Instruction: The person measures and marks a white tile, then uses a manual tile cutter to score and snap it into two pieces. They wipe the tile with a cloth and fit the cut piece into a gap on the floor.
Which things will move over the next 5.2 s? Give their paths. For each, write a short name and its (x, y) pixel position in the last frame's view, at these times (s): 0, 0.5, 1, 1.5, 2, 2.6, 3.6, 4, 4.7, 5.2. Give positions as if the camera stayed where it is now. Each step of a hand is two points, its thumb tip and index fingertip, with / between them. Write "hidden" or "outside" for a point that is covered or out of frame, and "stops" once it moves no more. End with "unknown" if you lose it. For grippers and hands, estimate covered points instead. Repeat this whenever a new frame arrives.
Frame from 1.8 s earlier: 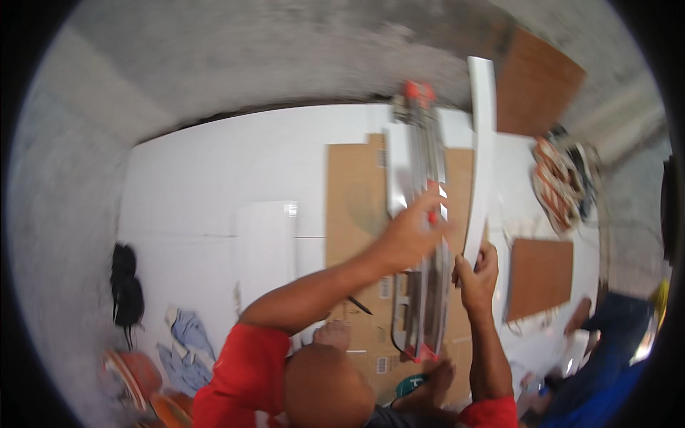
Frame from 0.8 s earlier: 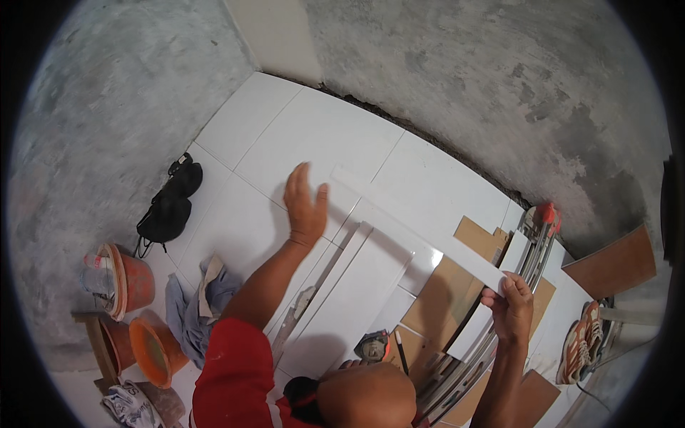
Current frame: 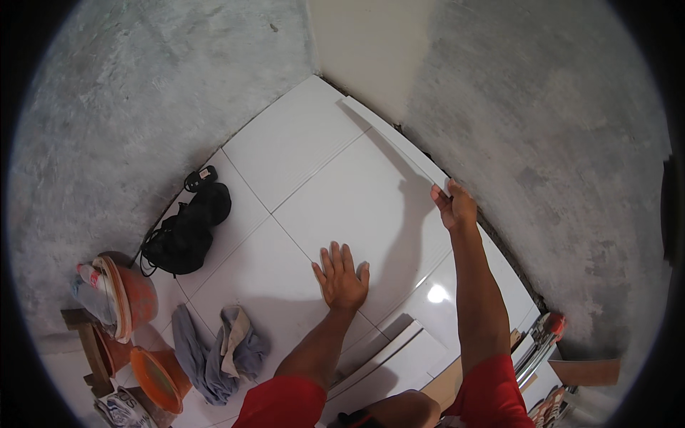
narrow white tile strip: (399, 141) (377, 113) (370, 112) (368, 109) stops
right hand: (452, 181)/(446, 181) (421, 147)/(418, 148) (414, 145)/(413, 146) (411, 143)/(410, 144) (406, 143)/(411, 144) stops

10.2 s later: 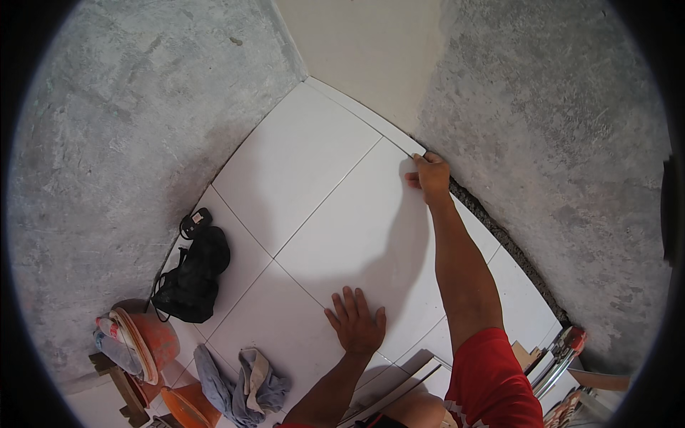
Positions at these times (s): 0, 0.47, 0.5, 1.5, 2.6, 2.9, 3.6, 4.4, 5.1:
narrow white tile strip: (367, 116) (368, 113) (368, 113) (372, 112) (348, 147) (344, 134) (347, 128) stops
right hand: (415, 154)/(415, 157) (419, 149)/(419, 154) (419, 149)/(419, 153) (434, 164)/(433, 164) (411, 196)/(411, 198) (400, 179)/(399, 180) (399, 171)/(399, 176) (398, 172)/(400, 176) (396, 180)/(413, 171)

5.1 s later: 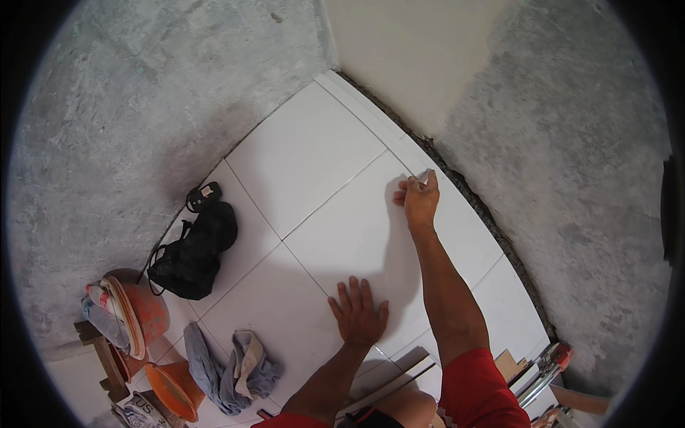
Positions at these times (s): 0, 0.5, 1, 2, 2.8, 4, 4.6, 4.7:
black and white marker pen: hidden hidden (401, 425) outside hidden hidden hidden hidden
left hand: (384, 305)/(362, 282) (372, 295)/(351, 275) (366, 279)/(345, 260) (299, 398)/(290, 379) outside outside outside outside
right hand: (413, 178)/(428, 171) (501, 373)/(502, 368) outside outside unknown

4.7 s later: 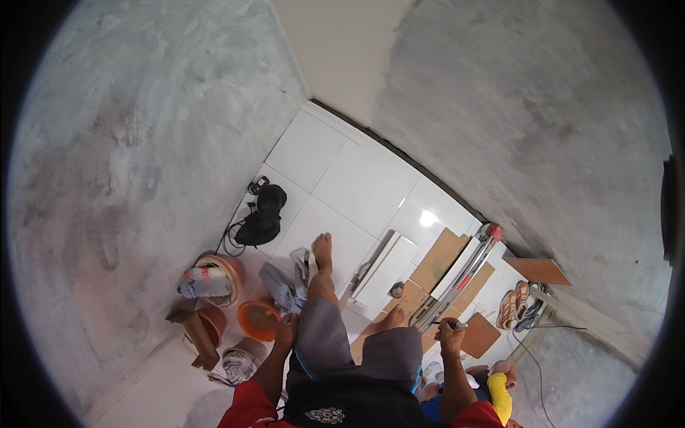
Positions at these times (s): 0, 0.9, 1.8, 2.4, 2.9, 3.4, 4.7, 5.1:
black and white marker pen: (449, 325) (380, 203) (369, 156) (367, 155) (367, 149) (371, 151) (355, 151) (354, 150)
left hand: (296, 314)/(296, 316) (313, 199)/(309, 196) (327, 148)/(320, 137) (327, 148)/(322, 136) (336, 140)/(328, 127) (337, 137)/(329, 124) unknown
right hand: (443, 321)/(443, 322) (374, 201)/(375, 199) (366, 158)/(366, 151) (363, 158)/(363, 151) (363, 154)/(363, 145) (371, 153)/(368, 144) (351, 153)/(350, 146) (351, 153)/(349, 146)

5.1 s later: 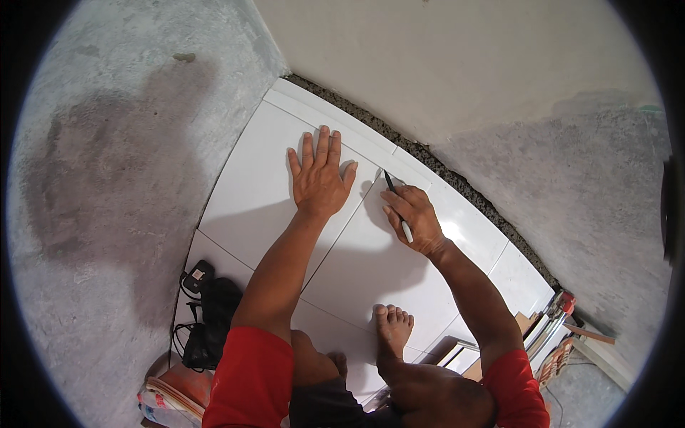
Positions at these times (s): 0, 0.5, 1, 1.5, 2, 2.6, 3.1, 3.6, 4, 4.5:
narrow white tile strip: (348, 136) (348, 136) (348, 136) (348, 136) (348, 136) (360, 193) (380, 297) (370, 355) (388, 392) (439, 417)
black and white marker pen: (398, 205) (397, 205) (397, 205) (397, 206) (416, 191) (405, 245) (448, 374) outside outside outside
right hand: (390, 210)/(386, 195) (389, 209)/(385, 194) (389, 209)/(385, 194) (389, 210)/(384, 195) (407, 196)/(409, 180) (397, 256)/(401, 244) (440, 371)/(454, 363) outside outside outside

